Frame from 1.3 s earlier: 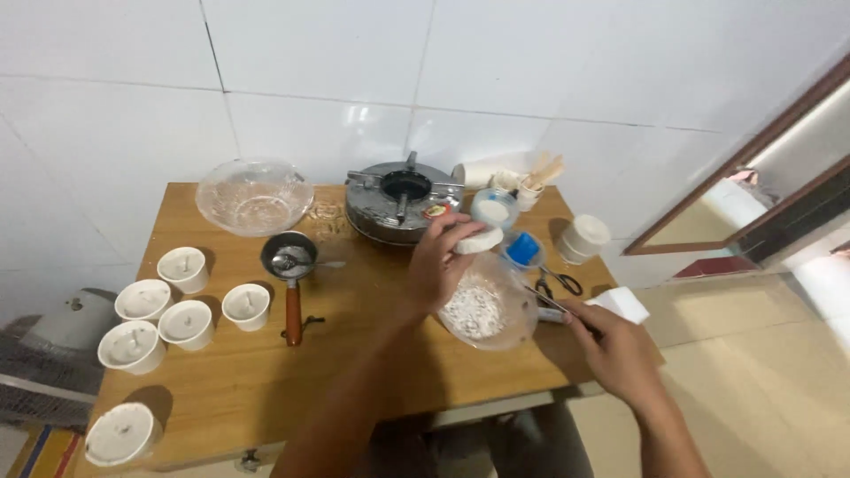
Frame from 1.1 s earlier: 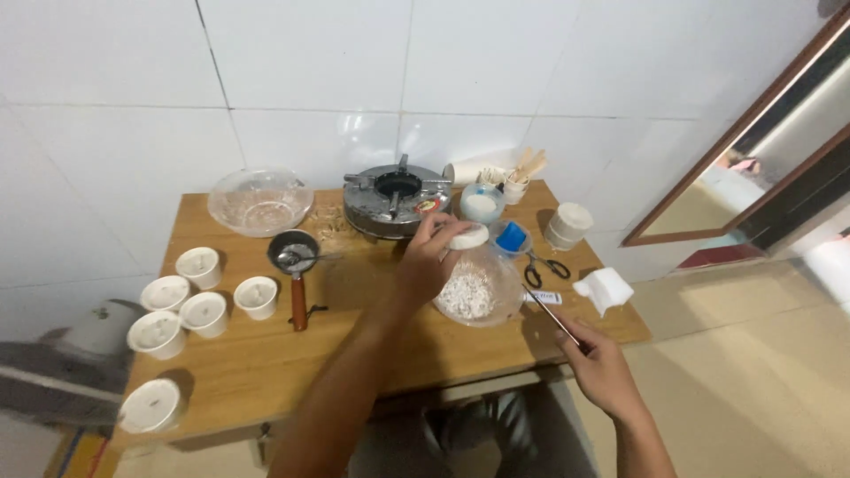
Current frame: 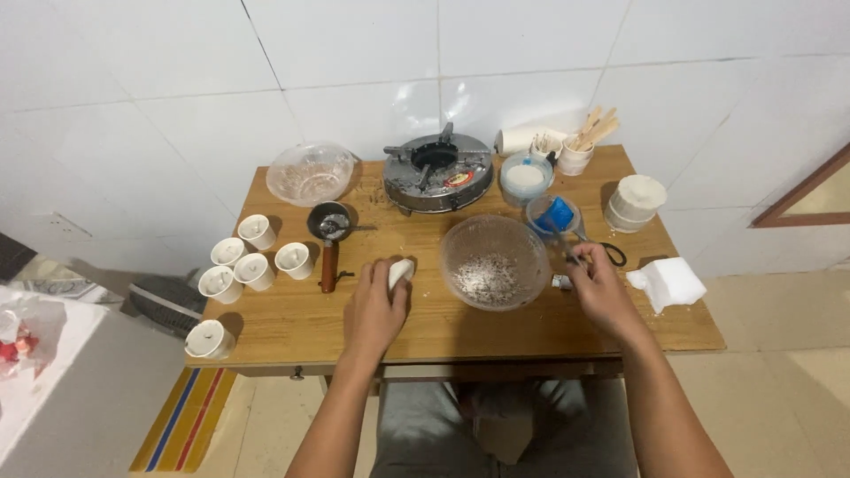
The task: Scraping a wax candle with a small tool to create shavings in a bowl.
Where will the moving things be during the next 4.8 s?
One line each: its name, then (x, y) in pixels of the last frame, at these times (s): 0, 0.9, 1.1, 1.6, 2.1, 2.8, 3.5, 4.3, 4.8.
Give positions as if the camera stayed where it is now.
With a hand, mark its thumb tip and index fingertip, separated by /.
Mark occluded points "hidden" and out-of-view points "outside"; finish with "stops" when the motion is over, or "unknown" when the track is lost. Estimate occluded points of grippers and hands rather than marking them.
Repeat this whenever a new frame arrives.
round white wax candle: (400, 274) (401, 280) (400, 281) (399, 281) (395, 283) (396, 283) (393, 285) (347, 306) (341, 311)
slim metal scraping knife: (564, 247) (549, 233) (555, 239) (553, 242) (558, 245) (554, 238) (557, 227) (594, 282) (574, 259)
clear plastic bowl with wax shavings: (494, 263) (490, 250) (496, 244) (495, 247) (498, 249) (501, 248) (498, 259) stops
left hand: (402, 282)/(398, 266) (401, 282)/(395, 261) (401, 282)/(394, 262) (398, 283)/(392, 268) (394, 283)/(386, 272) (395, 285)/(386, 273) (390, 285)/(382, 273) (333, 321)/(334, 295) (403, 266)/(399, 241)
right hand: (573, 266)/(572, 254) (546, 241)/(542, 231) (546, 245)/(543, 241) (545, 248)/(545, 229) (552, 250)/(549, 234) (543, 253)/(540, 257) (554, 244)/(544, 240) (612, 304)/(587, 291) (583, 283)/(576, 256)

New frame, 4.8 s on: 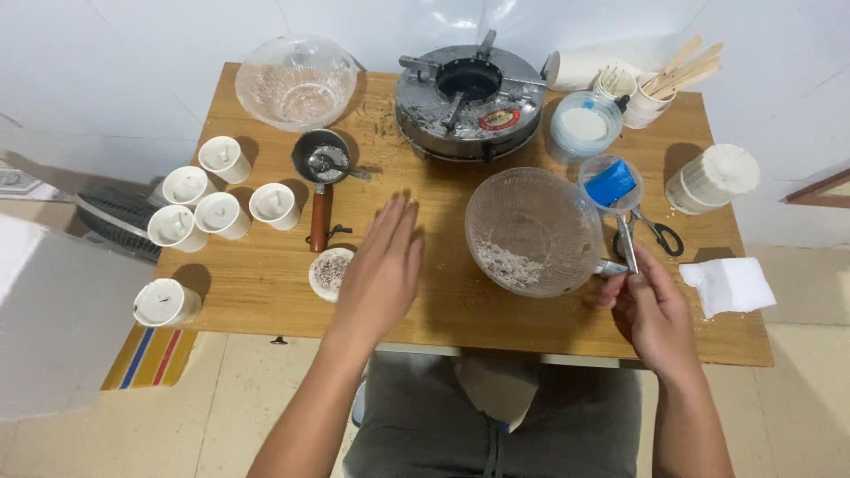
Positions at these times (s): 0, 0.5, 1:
slim metal scraping knife: (627, 246) (656, 244) (637, 256)
left hand: (420, 238)/(416, 203) (457, 284)/(454, 251) (473, 242)/(472, 204)
right hand: (635, 277)/(629, 241) (667, 274)/(656, 245) (645, 278)/(634, 252)

